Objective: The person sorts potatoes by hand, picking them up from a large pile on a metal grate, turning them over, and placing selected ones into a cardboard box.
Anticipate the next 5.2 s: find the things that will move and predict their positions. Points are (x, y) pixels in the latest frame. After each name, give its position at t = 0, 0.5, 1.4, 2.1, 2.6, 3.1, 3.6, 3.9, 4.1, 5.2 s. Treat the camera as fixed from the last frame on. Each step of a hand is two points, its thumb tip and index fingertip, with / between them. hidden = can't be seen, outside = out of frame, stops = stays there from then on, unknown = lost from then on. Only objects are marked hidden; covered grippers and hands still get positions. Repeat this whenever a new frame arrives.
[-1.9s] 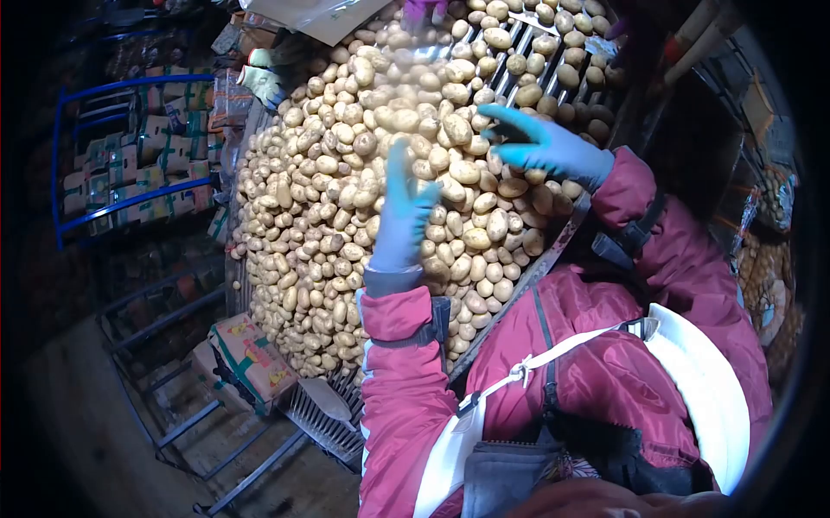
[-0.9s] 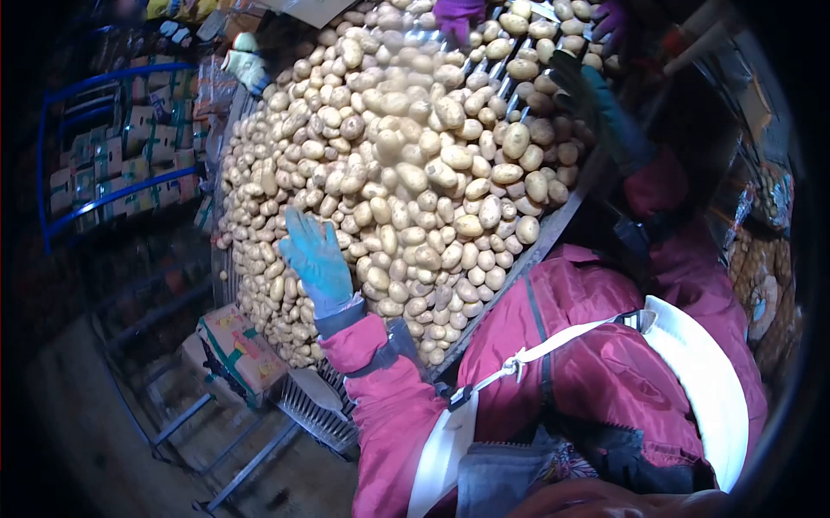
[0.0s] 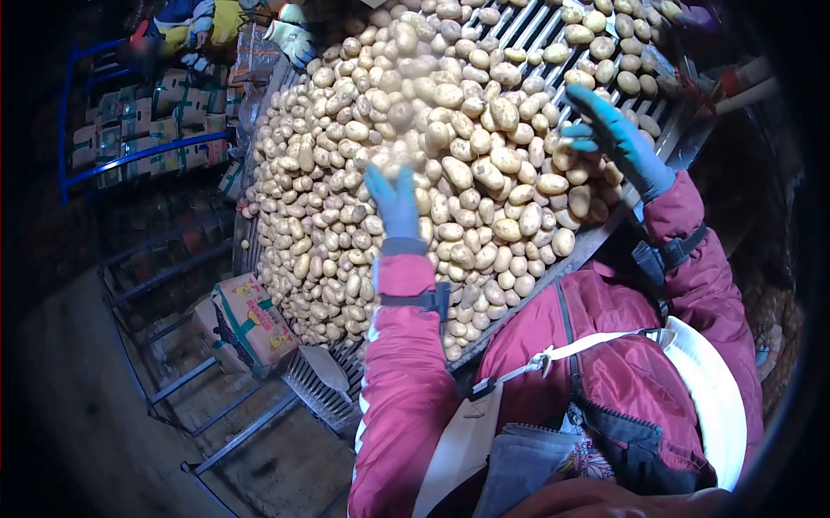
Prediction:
large oblong blemished potato: (503, 113) (507, 91) (429, 46) (510, 200) (467, 240) (470, 221) (466, 221) (463, 218) (463, 216) (475, 222)
left hand: (400, 161)/(375, 160) (517, 105)/(487, 80) (432, 53)/(426, 29) (520, 214)/(496, 172) (455, 230)/(462, 219) (467, 208)/(466, 198) (457, 209)/(469, 202) (450, 203)/(469, 200) (450, 200)/(469, 198) (460, 214)/(464, 194)
right hand: (594, 102)/(571, 90) (551, 118)/(529, 122) (549, 135)/(533, 148) (524, 202)/(517, 209) (538, 190)/(520, 187) (552, 145)/(538, 138) (560, 134)/(544, 134) (556, 127)/(541, 130) (552, 109)/(538, 111) (507, 210)/(498, 217)

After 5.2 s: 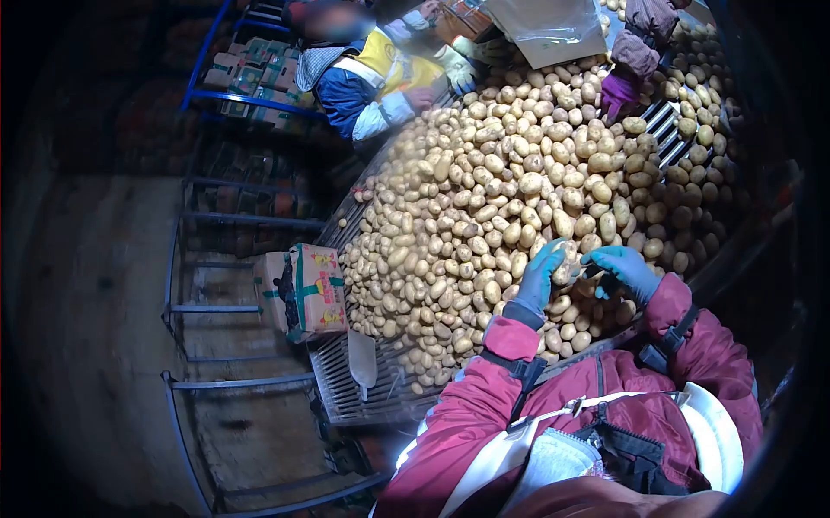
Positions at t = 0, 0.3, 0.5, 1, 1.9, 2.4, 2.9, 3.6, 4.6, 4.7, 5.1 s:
large oblong blemished potato: (565, 264) (562, 274) (556, 278) (578, 279) (566, 312) (520, 324) (494, 322) (588, 317) (649, 277) (659, 283) (693, 309)
left hand: (557, 253)/(564, 240) (556, 262)/(563, 248) (550, 268)/(557, 251) (576, 276)/(578, 255) (557, 310)/(559, 286) (514, 312)/(519, 293) (484, 316)/(491, 295) (494, 302)/(500, 287) (619, 246)/(624, 235) (591, 238)/(593, 226) (545, 247)/(545, 237)
right hand: (596, 254)/(587, 262) (593, 268)/(583, 275) (587, 279)/(576, 287) (594, 277)/(583, 276) (574, 297)/(568, 288) (543, 325)/(538, 316) (537, 331)/(535, 320) (580, 298)/(574, 300) (653, 245)/(634, 256) (659, 254)/(644, 264) (696, 290)/(690, 278)

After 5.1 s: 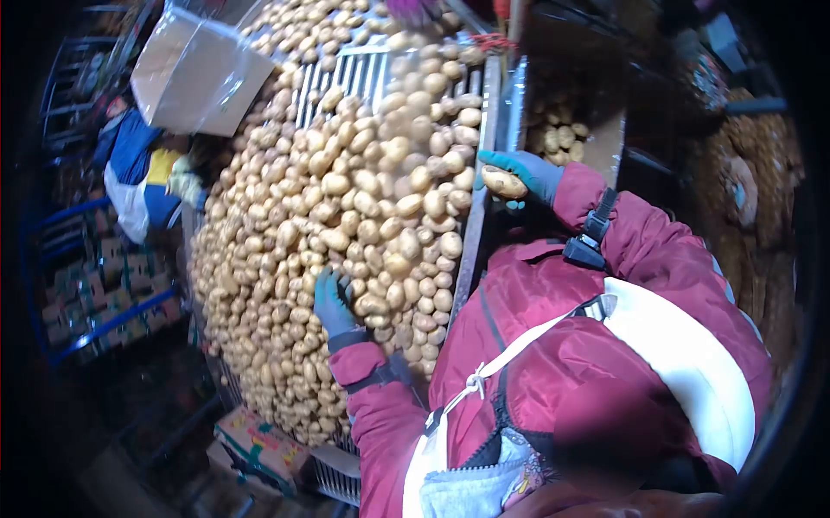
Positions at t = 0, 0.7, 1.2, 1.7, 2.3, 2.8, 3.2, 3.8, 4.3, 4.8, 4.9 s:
small oval yellow potato: hidden hidden hidden (311, 163) (336, 122) (373, 149) (378, 157) (365, 166) stops
left hand: (332, 274)/(329, 264) (333, 278)/(329, 266) (332, 277)/(330, 266) (331, 276)/(328, 266) (321, 275)/(320, 266) (253, 235)/(248, 237) (282, 183)/(257, 186) (229, 258)/(219, 264) (252, 150)/(238, 144) (298, 141)/(284, 128) (306, 157)/(290, 144)
right hand: (486, 168)/(476, 164) (576, 100)/(565, 95) (379, 143)/(378, 143) (316, 174)/(309, 162) (335, 129)/(326, 118) (366, 136)/(365, 145) (364, 142)/(362, 163) (352, 150)/(351, 168) (356, 151)/(354, 167) stops

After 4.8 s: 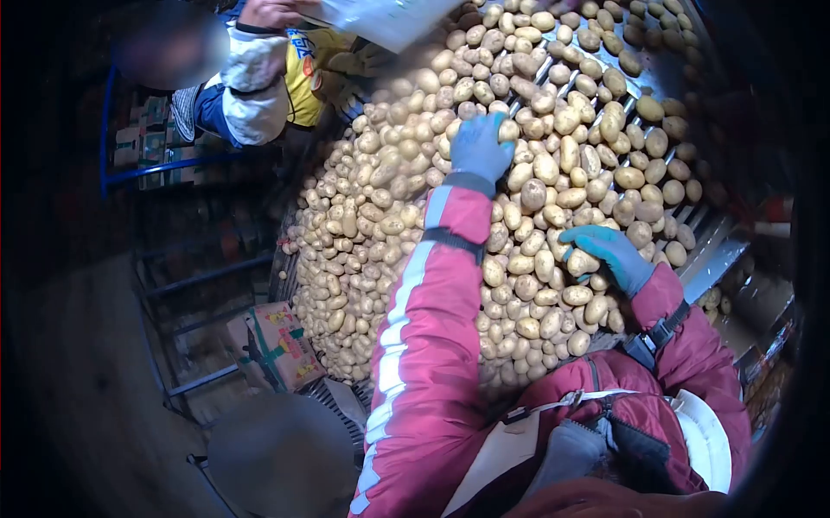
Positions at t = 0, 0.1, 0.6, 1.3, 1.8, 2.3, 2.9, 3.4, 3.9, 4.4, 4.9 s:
small oval yellow potato: (582, 262) (582, 262) (581, 260) (612, 302) (632, 333) (731, 357) hidden hidden hidden hidden hidden
oval yellow potato: (504, 131) (512, 155) (546, 193) (597, 263) (656, 321) hidden hidden hidden hidden hidden hidden
elongated tan potato: hidden hidden hidden hidden hidden hidden (585, 382) (603, 392) (692, 411) (684, 430) (679, 420)
left hand: (511, 144)/(502, 116) (514, 173)/(502, 143) (485, 139)/(468, 118) (610, 284)/(595, 228) (529, 333)/(521, 302) (503, 355)/(500, 329) (588, 407)/(589, 376) (534, 388)/(532, 364) (494, 349)/(476, 323) (490, 344)/(474, 319) unknown
right hand: (585, 239)/(567, 242) (586, 241)/(567, 241) (584, 238)/(566, 241) (601, 236)/(577, 240) (667, 295)/(632, 311) (752, 316)/(731, 320) (603, 333)/(580, 343) (605, 401)/(600, 384) (701, 418)/(689, 403) (691, 434)/(681, 428) (688, 423)/(678, 419)

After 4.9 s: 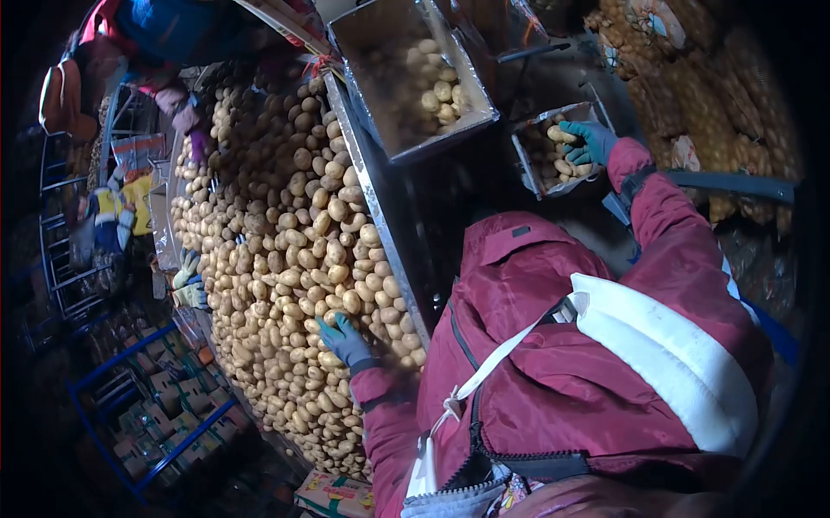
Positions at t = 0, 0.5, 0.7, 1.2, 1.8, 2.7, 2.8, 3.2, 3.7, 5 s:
pinkish oval potato: hidden hidden hidden hidden (249, 226) (268, 267) (270, 276) (282, 293) (275, 285) (259, 204)
right hand: (564, 120)/(564, 137) (557, 122)/(565, 139) (497, 111)/(503, 124) (326, 179)/(334, 184) (292, 168)/(300, 173) (261, 194)/(267, 196) (246, 204)/(251, 202) (258, 224)/(254, 216) (246, 206)/(255, 214) (251, 204)/(266, 220)

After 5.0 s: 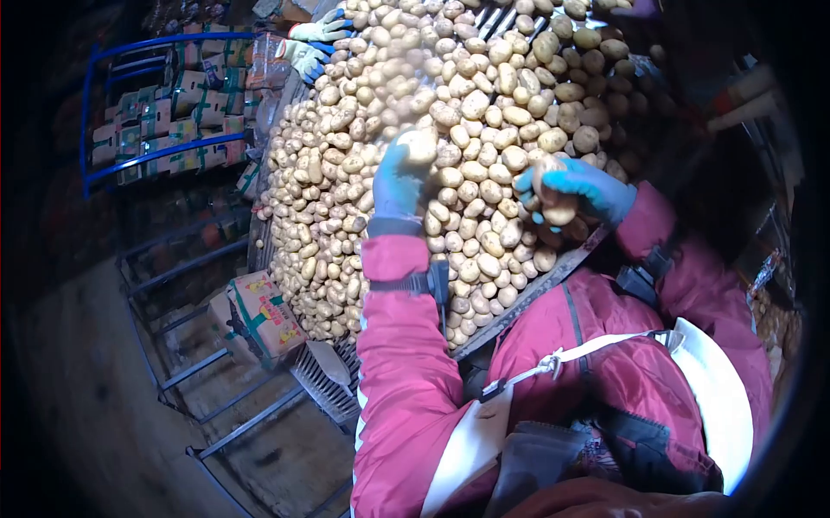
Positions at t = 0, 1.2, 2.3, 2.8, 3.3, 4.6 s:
pinkish oval potato: (547, 179) (688, 276) hidden hidden hidden hidden
round yellow potato: (559, 211) (687, 308) (644, 301) hidden hidden hidden
pale oval potato: (418, 146) (708, 282) (645, 265) hidden hidden hidden
round pale blemished potato: hidden hidden (584, 271) (607, 295) hidden hidden
left hand: (405, 148)/(410, 131) (492, 264)/(494, 238) (588, 282)/(596, 234) (601, 293)/(607, 295) (499, 251)/(510, 235) (553, 152)/(537, 113)
right hand: (548, 181)/(528, 189) (723, 283)/(696, 249) (659, 263)/(641, 250) (596, 309)/(598, 274) (681, 340)/(679, 334) (607, 105)/(595, 116)

